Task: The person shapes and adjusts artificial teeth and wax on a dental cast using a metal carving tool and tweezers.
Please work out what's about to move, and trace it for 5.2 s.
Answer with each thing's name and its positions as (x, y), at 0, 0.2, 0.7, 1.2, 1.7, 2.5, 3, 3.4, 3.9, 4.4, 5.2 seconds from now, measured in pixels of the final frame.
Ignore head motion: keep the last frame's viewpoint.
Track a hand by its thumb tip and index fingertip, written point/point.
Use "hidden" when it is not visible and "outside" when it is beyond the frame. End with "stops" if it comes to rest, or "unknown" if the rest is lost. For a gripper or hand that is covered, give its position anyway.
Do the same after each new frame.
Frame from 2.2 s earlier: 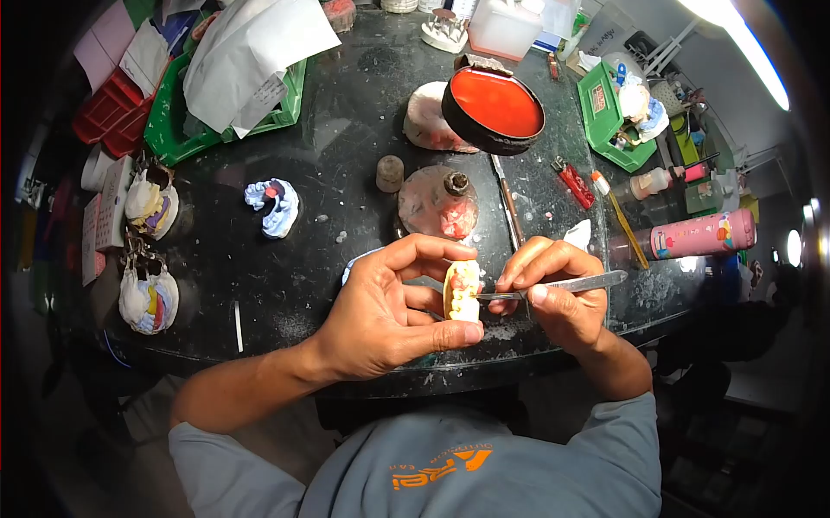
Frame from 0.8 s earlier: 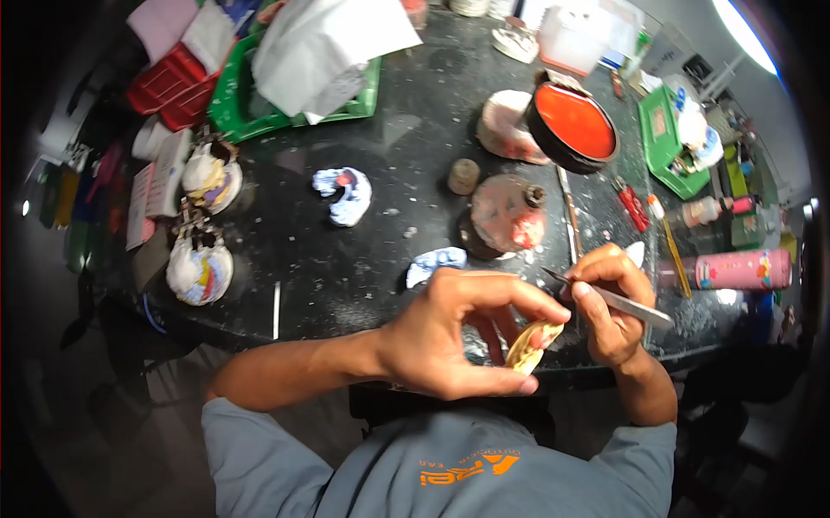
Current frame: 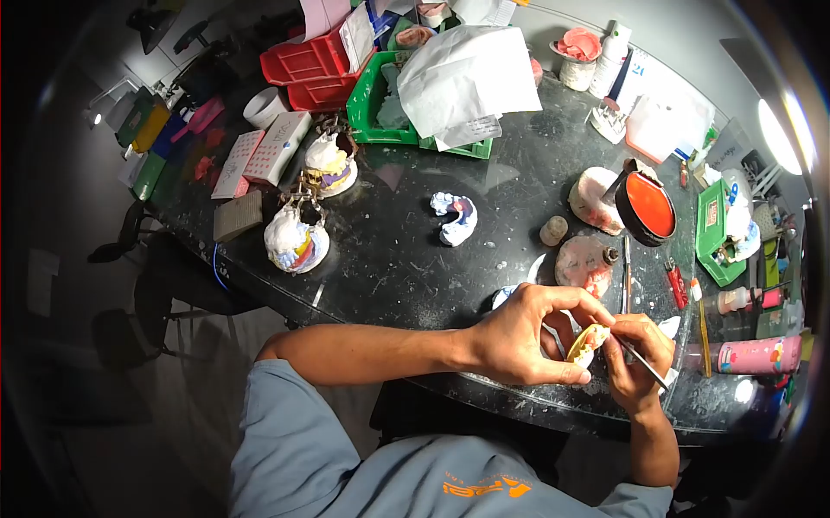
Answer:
flat steel carving tool: (638, 359) (642, 369) (657, 359) (644, 385) (638, 389) stops
left hand: (582, 383)/(608, 323) (574, 399)/(612, 336) (573, 387)/(603, 318) (578, 376)/(600, 320) (573, 382)/(597, 325) (577, 385)/(602, 326) (582, 384)/(604, 326) (582, 384)/(604, 326) (582, 385)/(606, 328) (576, 388)/(605, 328) (582, 385)/(606, 327)
right hand: (606, 334)/(614, 329) (605, 340)/(613, 335) (629, 335)/(641, 332) (610, 361)/(627, 362) (605, 364)/(621, 367) stops

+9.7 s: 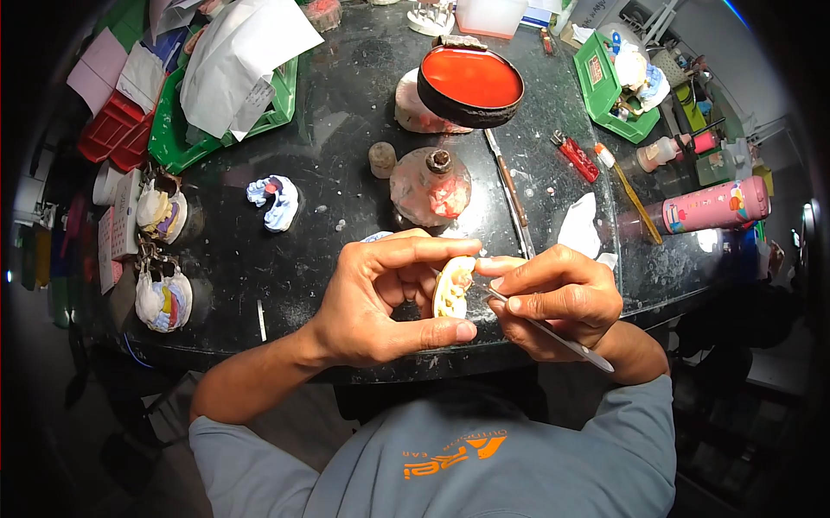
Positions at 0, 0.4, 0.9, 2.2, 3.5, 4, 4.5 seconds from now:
left hand: (464, 334)/(477, 249) (465, 334)/(476, 249) (457, 338)/(473, 250) (464, 329)/(473, 245) (470, 320)/(464, 239) (475, 331)/(468, 250) (477, 333)/(465, 256)

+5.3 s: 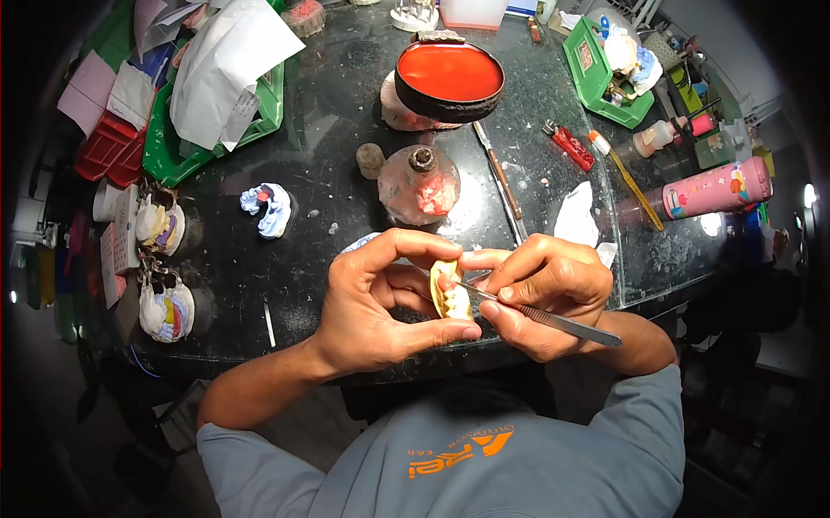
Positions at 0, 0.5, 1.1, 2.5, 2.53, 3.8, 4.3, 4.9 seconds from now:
yellow dental cast with pink wax: (450, 290) (450, 289) (451, 283) (452, 287) (452, 286) (449, 278) (444, 276) (456, 270)
flat steel carving tool: (539, 315) (538, 312) (543, 313) (543, 320) (544, 320) (561, 296) (552, 272) (557, 288)
left hand: (469, 332)/(457, 252) (467, 332)/(455, 253) (459, 326)/(464, 238) (456, 329)/(465, 237) (456, 328)/(464, 238) (460, 317)/(448, 238) (459, 313)/(441, 227) (450, 286)/(440, 236)
right hand: (485, 302)/(508, 300) (486, 300)/(505, 299) (492, 298)/(509, 297) (490, 302)/(502, 300) (491, 302)/(502, 299) (507, 275)/(527, 272) (494, 264)/(508, 248) (495, 263)/(506, 241)

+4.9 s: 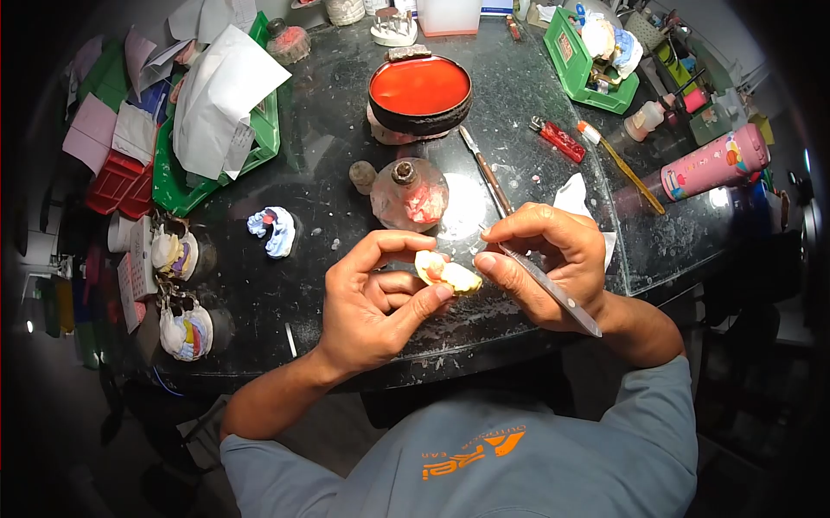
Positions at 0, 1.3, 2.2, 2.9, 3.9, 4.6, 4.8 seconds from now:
yellow dental cast with pink wax: (447, 273) (455, 270) (423, 291) (356, 258) (355, 251) (365, 269) (363, 268)
flat steel carving tool: (545, 282) (539, 267) (528, 262) (489, 210) (476, 217) (448, 312) (454, 319)
left hand: (442, 289)/(430, 242) (440, 306)/(431, 260) (435, 341)/(420, 241) (380, 291)/(340, 214) (380, 293)/(340, 207) (385, 317)/(364, 225) (384, 317)/(363, 226)
right hand: (482, 263)/(490, 241) (486, 267)/(491, 241) (508, 263)/(486, 231) (467, 199)/(469, 176) (456, 219)/(455, 190) (424, 306)/(411, 290) (423, 305)/(410, 292)

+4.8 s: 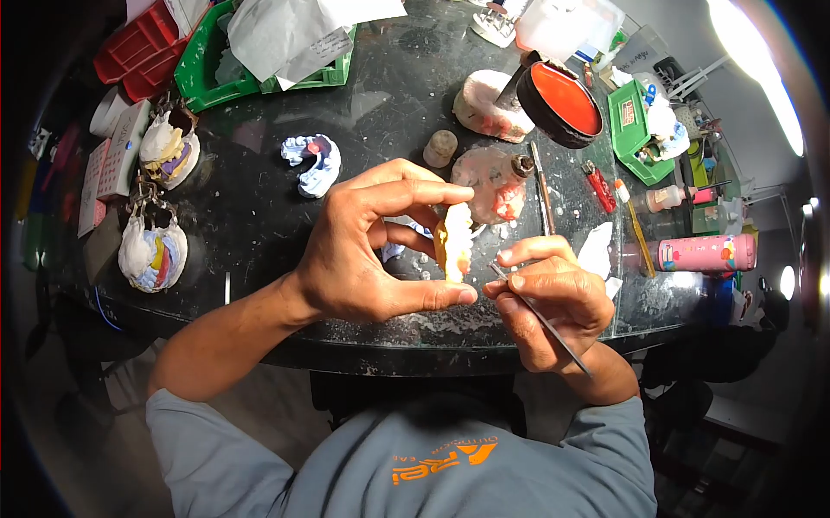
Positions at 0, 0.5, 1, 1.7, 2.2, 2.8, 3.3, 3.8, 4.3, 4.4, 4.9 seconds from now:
flat steel carving tool: (539, 319) (534, 327) (529, 328) (526, 328) (526, 328) (524, 329) (547, 330) stops
right hand: (498, 298)/(509, 282) (497, 310)/(505, 301) (495, 319)/(500, 300) (497, 321)/(495, 302) (502, 323)/(496, 305) (497, 324)/(491, 311) (511, 311)/(522, 303) (511, 314)/(516, 310) (508, 312)/(509, 308) (507, 313)/(509, 309) (511, 315)/(515, 312)

